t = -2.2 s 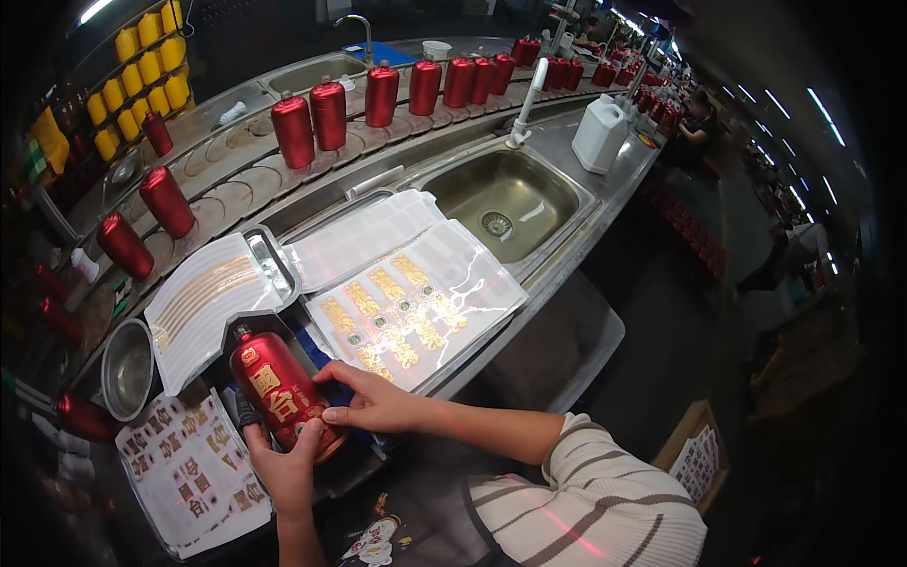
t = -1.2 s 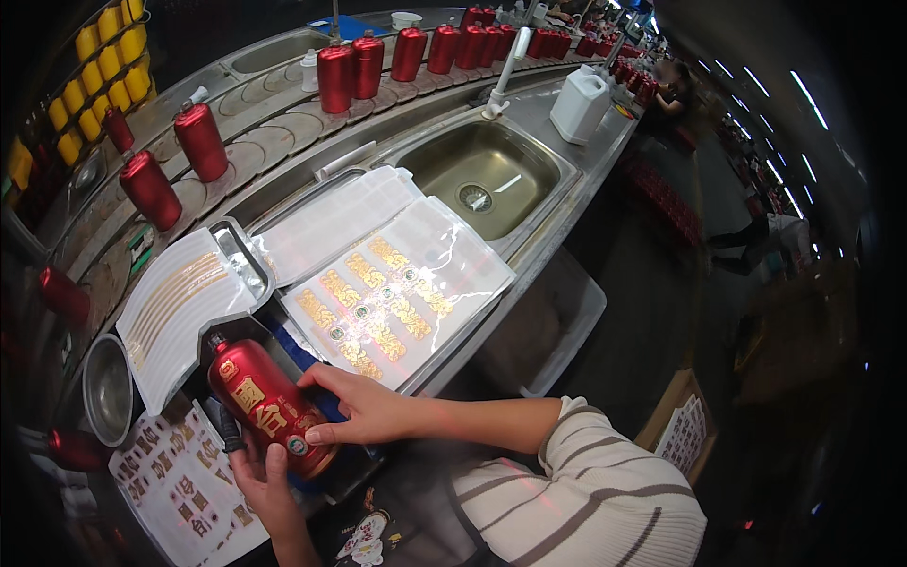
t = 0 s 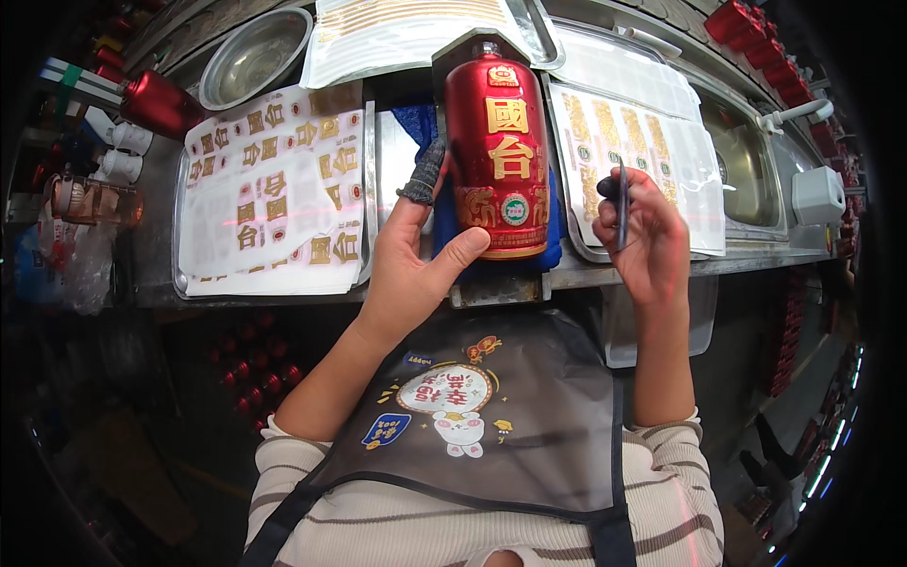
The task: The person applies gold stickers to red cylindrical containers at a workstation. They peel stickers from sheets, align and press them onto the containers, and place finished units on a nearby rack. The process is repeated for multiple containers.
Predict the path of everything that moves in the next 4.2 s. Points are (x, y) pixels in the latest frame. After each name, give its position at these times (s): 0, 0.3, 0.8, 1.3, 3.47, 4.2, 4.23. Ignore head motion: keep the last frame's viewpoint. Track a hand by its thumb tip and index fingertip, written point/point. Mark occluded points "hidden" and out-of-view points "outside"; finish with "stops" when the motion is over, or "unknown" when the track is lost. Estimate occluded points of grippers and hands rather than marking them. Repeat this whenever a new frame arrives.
dark blue scraper: (621, 208) (559, 237) (587, 220) (568, 271) (562, 285) (595, 220) (590, 219)
left hand: (486, 232)/(449, 151) (492, 231)/(450, 152) (523, 194)/(482, 166) (482, 233)/(438, 164) (501, 205)/(459, 137) (505, 201)/(471, 145) (504, 201)/(471, 146)
right hand: (637, 186)/(614, 169) (554, 232)/(569, 193) (577, 218)/(594, 185) (564, 274)/(555, 252) (550, 263)/(546, 204) (595, 206)/(607, 174) (587, 212)/(603, 176)

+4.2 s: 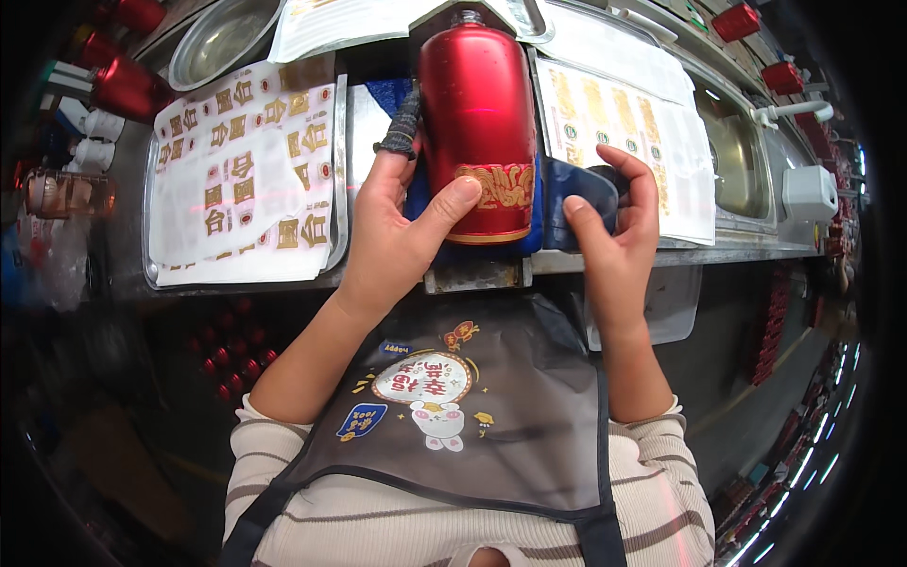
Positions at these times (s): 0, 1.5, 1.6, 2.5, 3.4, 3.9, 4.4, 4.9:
dark blue scraper: (577, 203) (549, 213) (550, 194) (577, 203) (554, 188) (541, 242) (572, 222) (599, 205)
left hand: (483, 181)/(449, 121) (451, 248)/(461, 152) (467, 256)/(487, 156) (469, 237)/(440, 137) (467, 165)/(430, 122) (495, 193)/(445, 124) (490, 230)/(434, 120) (484, 232)/(422, 124)
right hand: (573, 195)/(593, 157) (548, 239)/(532, 210) (558, 226)/(543, 192) (572, 178)/(582, 180) (511, 180)/(534, 175) (501, 182)/(538, 176) (561, 208)/(579, 162) (599, 181)/(611, 174)

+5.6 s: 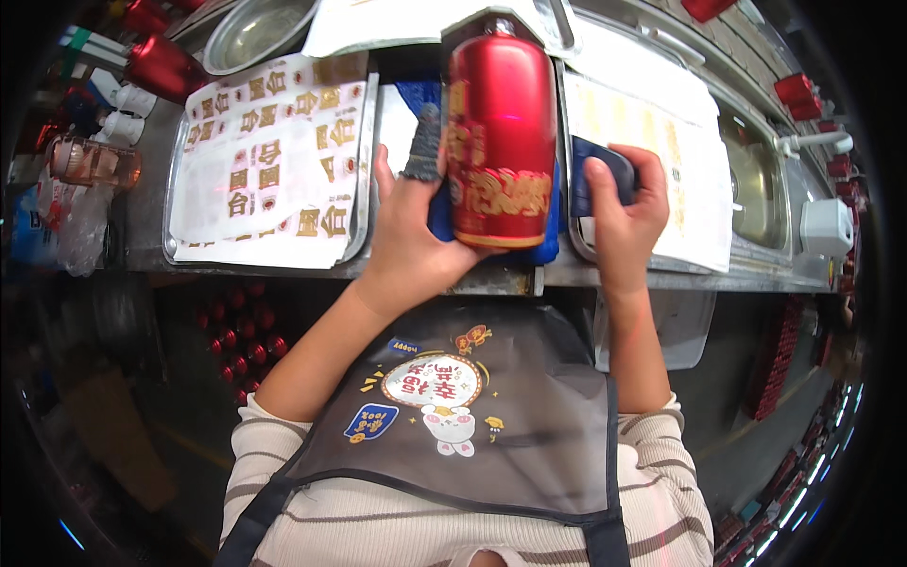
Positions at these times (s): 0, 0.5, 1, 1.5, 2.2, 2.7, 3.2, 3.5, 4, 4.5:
red bottle with gold lettering: (502, 139) (505, 134) (501, 128) (507, 133) (503, 130) (500, 131) (498, 130) (498, 130) (502, 139) (547, 135)
dark blue scraper: (598, 176) (556, 222) (565, 215) (567, 209) (561, 260) (556, 292) (577, 276) (588, 227) (614, 229) (562, 181)
left hand: (506, 243)/(470, 143) (485, 235)/(496, 184) (513, 239)/(524, 149) (510, 232)/(477, 118) (487, 271)/(480, 209) (505, 267)/(507, 212) (473, 271)/(453, 217) (453, 204)/(413, 133) (469, 43)/(454, 53) outside/(488, 19)
right hand: (595, 151)/(609, 147) (555, 232)/(552, 201) (556, 233)/(561, 197) (564, 225)/(576, 197) (516, 250)/(510, 206) (521, 282)/(539, 234) (546, 270)/(567, 223) (615, 195)/(609, 185) (628, 217)/(622, 201) (507, 236)/(556, 129)

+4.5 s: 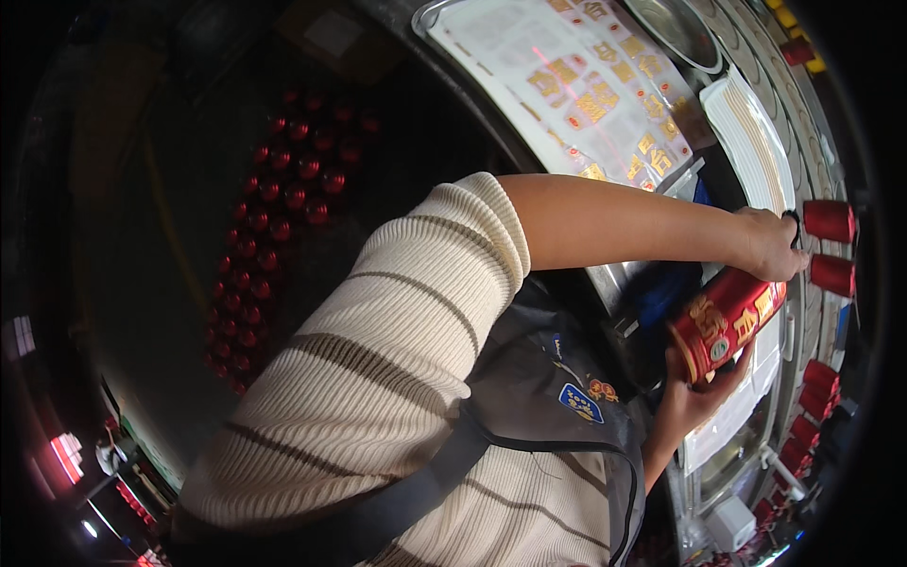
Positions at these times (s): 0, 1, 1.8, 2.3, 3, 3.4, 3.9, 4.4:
red bottle with gold lettering: (727, 319) (303, 257) (298, 251) hidden hidden hidden hidden hidden
dark blue scraper: (722, 356) (749, 238) (734, 243) (719, 410) (699, 401) (686, 396) (739, 410) (809, 217)
plain red bottle: outside outside outside outside (721, 191) (717, 321) (726, 309) (726, 309)
plain red bottle: hidden hidden hidden hidden hidden (820, 99) (820, 99) (785, 81)
left hand: (798, 256)/(774, 238) (303, 252)/(297, 258) (287, 240)/(285, 247) outside (799, 145)/(767, 99) (758, 338)/(744, 267) (786, 241)/(768, 191) (803, 71)/(785, 51)
right hand: (675, 348)/(748, 335) (771, 203)/(785, 150) (736, 269)/(761, 222) (739, 367)/(769, 336) (691, 330)/(766, 291) (661, 362)/(738, 349) (746, 375)/(777, 348) (821, 178)/(844, 195)

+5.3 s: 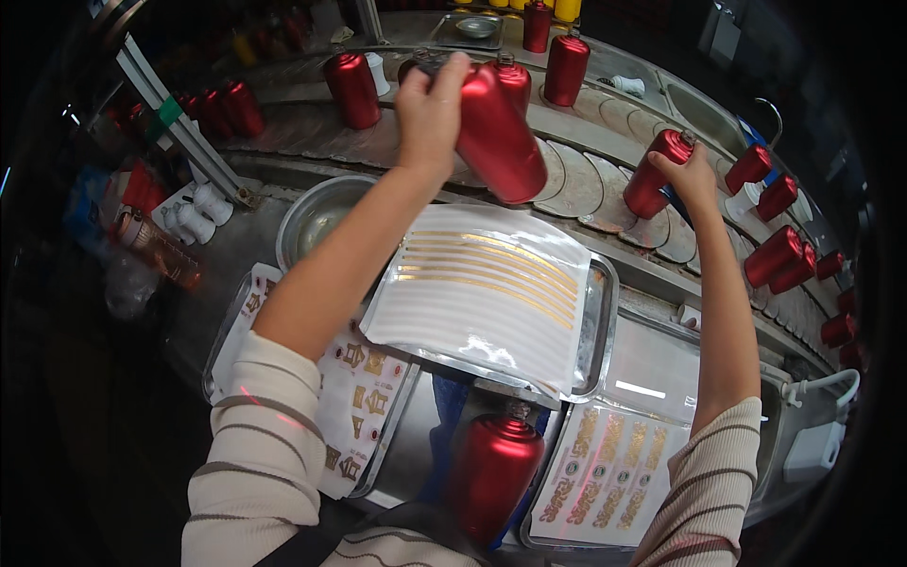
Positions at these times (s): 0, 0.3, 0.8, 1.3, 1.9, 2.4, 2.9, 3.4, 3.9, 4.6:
dark blue scraper: (605, 185) (601, 175) (594, 153) (649, 180) (709, 219) (771, 343) (671, 462) (654, 507) (617, 529) (617, 520)
plain red bottle: (496, 135) (224, 208) (209, 241) stops
plain red bottle: (656, 176) (764, 237) stops
plain red bottle: (510, 86) (510, 86) (584, 134) (640, 158) (690, 188) (685, 226) (598, 447) stops
plain red bottle: (351, 89) (351, 89) (351, 89) (351, 89) (554, 131) (739, 273) (154, 305) (183, 294) stops
left hand: (458, 58)/(463, 73) (188, 165)/(193, 163) (179, 201)/(178, 204) (412, 99)/(389, 84) (575, 85)/(553, 86) (737, 287)/(718, 175) (180, 261)/(123, 247) (180, 271)/(144, 281) (411, 205)/(386, 192) (403, 190)/(386, 179)
right hand: (656, 157)/(689, 144) (586, 118)/(636, 85) (576, 112)/(620, 109) (635, 135)/(671, 136) (695, 167)/(725, 165) (773, 259)/(792, 223) (654, 374)/(677, 281) (668, 457)/(671, 421) (625, 476)/(637, 439) (625, 467)/(637, 434)

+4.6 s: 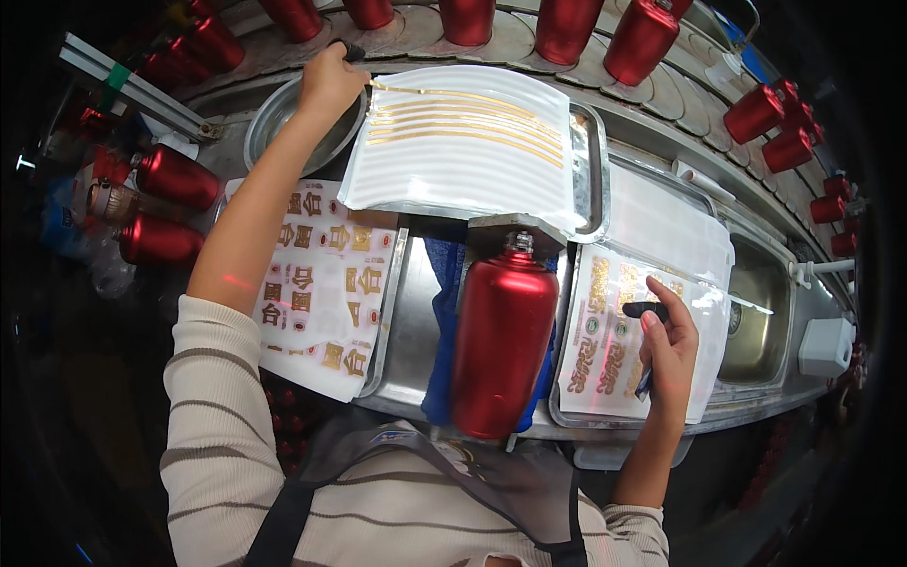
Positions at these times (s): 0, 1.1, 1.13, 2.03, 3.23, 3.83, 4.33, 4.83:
dark blue scraper: (645, 380) hidden hidden (553, 460) (530, 455) (536, 445) (531, 445) (540, 448)
plain red bottle: (505, 343) (505, 343) (505, 343) (505, 343) (505, 343) (501, 334) (497, 317) (503, 326)
thin gold sticker strip: (461, 96) (509, 395) (507, 395) (511, 373) (514, 373) (513, 373) (506, 370) (501, 375)
left hand: (369, 75)/(349, 68) (467, 414)/(466, 375) (467, 413)/(467, 376) (450, 384)/(441, 349) (462, 426)/(452, 409) (455, 415)/(473, 410) (480, 388)/(509, 373) (451, 402)/(474, 396)
right hand: (643, 318)/(648, 284) (538, 421)/(543, 421) (537, 420)/(542, 421) (544, 406)/(546, 411) (516, 400)/(531, 404) (533, 389)/(535, 393) (526, 394)/(528, 395) (533, 394)/(532, 396)

